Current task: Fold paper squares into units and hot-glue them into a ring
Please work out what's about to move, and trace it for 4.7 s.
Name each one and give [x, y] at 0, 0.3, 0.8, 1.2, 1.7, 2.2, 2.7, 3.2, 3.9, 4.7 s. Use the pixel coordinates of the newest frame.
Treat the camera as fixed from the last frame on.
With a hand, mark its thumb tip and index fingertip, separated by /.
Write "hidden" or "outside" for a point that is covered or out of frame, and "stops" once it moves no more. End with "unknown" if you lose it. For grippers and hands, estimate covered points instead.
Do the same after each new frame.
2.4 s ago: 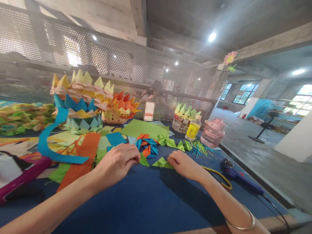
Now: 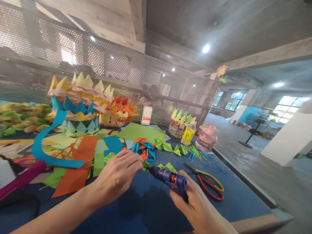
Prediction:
blue hot glue gun: [170, 177] [170, 177] [174, 179] [197, 177] [214, 178] [231, 179] stops
chain of green folded paper units: [145, 165] [145, 165] [146, 166] [147, 164] [145, 163] [146, 166] [144, 164] [144, 167] [143, 168] [143, 172]
green folded paper unit: [168, 167] [168, 167] [168, 167] [168, 167] [168, 167] [163, 169] [161, 158] [154, 167] [151, 170] [156, 172]
left hand: [137, 164]/[143, 171] [137, 164]/[143, 171] [138, 163]/[143, 170] [139, 162]/[142, 167] [140, 162]/[141, 168] [140, 163]/[139, 170] [139, 162]/[138, 169] [141, 167]/[139, 171] [140, 167]/[138, 172] [142, 169]/[143, 174]
right hand: [173, 189]/[167, 180] [173, 192]/[170, 173] [178, 194]/[173, 178] [197, 183]/[196, 185] unknown

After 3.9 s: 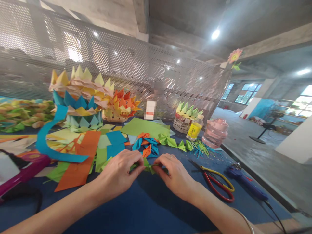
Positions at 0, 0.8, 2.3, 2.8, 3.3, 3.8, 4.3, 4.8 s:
chain of green folded paper units: [145, 164] [145, 169] [118, 150] [117, 150] [116, 155] [120, 151] [118, 151] [118, 154]
green folded paper unit: [152, 169] [157, 172] hidden [153, 174] [153, 176] [153, 180] [154, 174] [155, 175]
left hand: [142, 163]/[140, 169] [143, 166]/[144, 172] [144, 167]/[141, 180] [144, 164]/[141, 175] [146, 167]/[143, 177] [144, 168]/[140, 181] [145, 165]/[144, 175] [146, 167]/[144, 176]
right hand: [154, 167]/[154, 170] [151, 175]/[153, 176] [145, 176]/[149, 182] [146, 174]/[149, 177] [145, 177]/[149, 178] [145, 178]/[148, 185] [146, 175]/[147, 177] [147, 175]/[149, 178]

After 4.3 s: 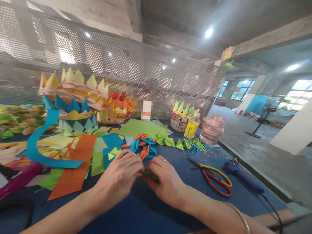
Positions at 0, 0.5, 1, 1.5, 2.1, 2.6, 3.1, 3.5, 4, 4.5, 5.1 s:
chain of green folded paper units: [114, 153] [114, 156] [114, 151] [140, 164] [140, 167] [127, 163] [130, 164] [133, 164] [121, 152] stops
green folded paper unit: [150, 175] [151, 176] [149, 172] [150, 166] [150, 168] [149, 165] [150, 166] [150, 168] [152, 169] [149, 171] [150, 174]
left hand: [143, 166]/[141, 176] [143, 168]/[142, 177] [140, 164]/[140, 173] [137, 161]/[139, 164] [138, 167]/[142, 164] [121, 139]/[121, 139] unknown
right hand: [144, 176]/[145, 178] [145, 176]/[147, 179] [144, 176]/[144, 173] [153, 174]/[152, 163] [157, 168]/[153, 166] [159, 165]/[154, 166] [159, 166]/[155, 166] [158, 168]/[154, 168] [156, 170]/[153, 171] [154, 174]/[151, 174] [160, 165]/[156, 162]

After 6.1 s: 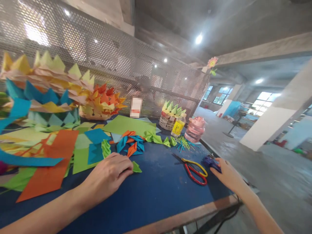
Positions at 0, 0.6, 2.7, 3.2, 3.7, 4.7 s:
blue hot glue gun: [212, 162] [215, 153] [163, 178] [182, 175] [197, 174] [220, 171]
chain of green folded paper units: [107, 150] [104, 148] [92, 153] [94, 151] stops
left hand: [134, 167]/[131, 173] [133, 164]/[132, 169] [131, 166]/[134, 171] [131, 164]/[133, 168] [132, 164]/[132, 170] [132, 163]/[131, 170]
right hand: [214, 167]/[215, 161] [212, 160]/[213, 156] [160, 189]/[160, 188] [176, 184]/[177, 181] unknown

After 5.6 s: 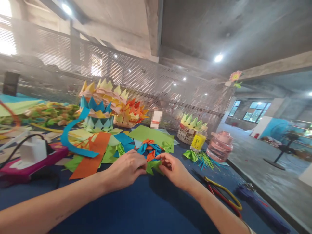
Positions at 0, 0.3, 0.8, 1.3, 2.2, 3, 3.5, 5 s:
chain of green folded paper units: [120, 150] [122, 151] [121, 150] [121, 150] [121, 150] [122, 151] [146, 164] [147, 164]
green folded paper unit: [156, 165] [163, 161] [160, 174] [159, 173] [162, 157] [155, 171] [156, 162] [155, 165]
left hand: [145, 168]/[143, 173] [146, 169]/[144, 174] [146, 170]/[143, 174] [146, 170]/[142, 174] [149, 168]/[144, 173] [151, 168]/[143, 173] [144, 168]/[144, 166] [146, 164]/[144, 167]
right hand: [159, 166]/[156, 160] [168, 166]/[162, 159] [166, 155]/[166, 160] [172, 182]/[158, 168] [163, 158]/[162, 158] [154, 168]/[152, 174] [158, 163]/[161, 165] [156, 168]/[157, 170]

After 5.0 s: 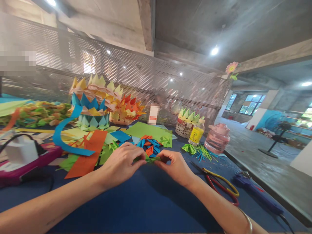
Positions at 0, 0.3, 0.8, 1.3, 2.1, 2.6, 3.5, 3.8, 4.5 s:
chain of green folded paper units: [146, 159] [146, 159] [146, 160] [145, 159] [146, 160] [146, 159] [142, 165] [109, 154] [110, 152]
green folded paper unit: [154, 159] [153, 160] [153, 162] [152, 161] [153, 163] [154, 162] [154, 168] hidden hidden
left hand: [144, 159]/[142, 161] [144, 159]/[142, 162] [144, 160]/[142, 163] [144, 158]/[142, 162] [145, 158]/[143, 164] [145, 158]/[143, 165] [146, 165]/[152, 157] [147, 164]/[143, 171] [144, 166]/[146, 175]
right hand: [154, 162]/[155, 164] [154, 163]/[155, 165] [153, 164]/[154, 166] [153, 164]/[155, 167] [152, 166]/[154, 169] [151, 167]/[148, 165] [152, 168]/[152, 170] [149, 171]/[150, 172] [152, 169]/[153, 174]

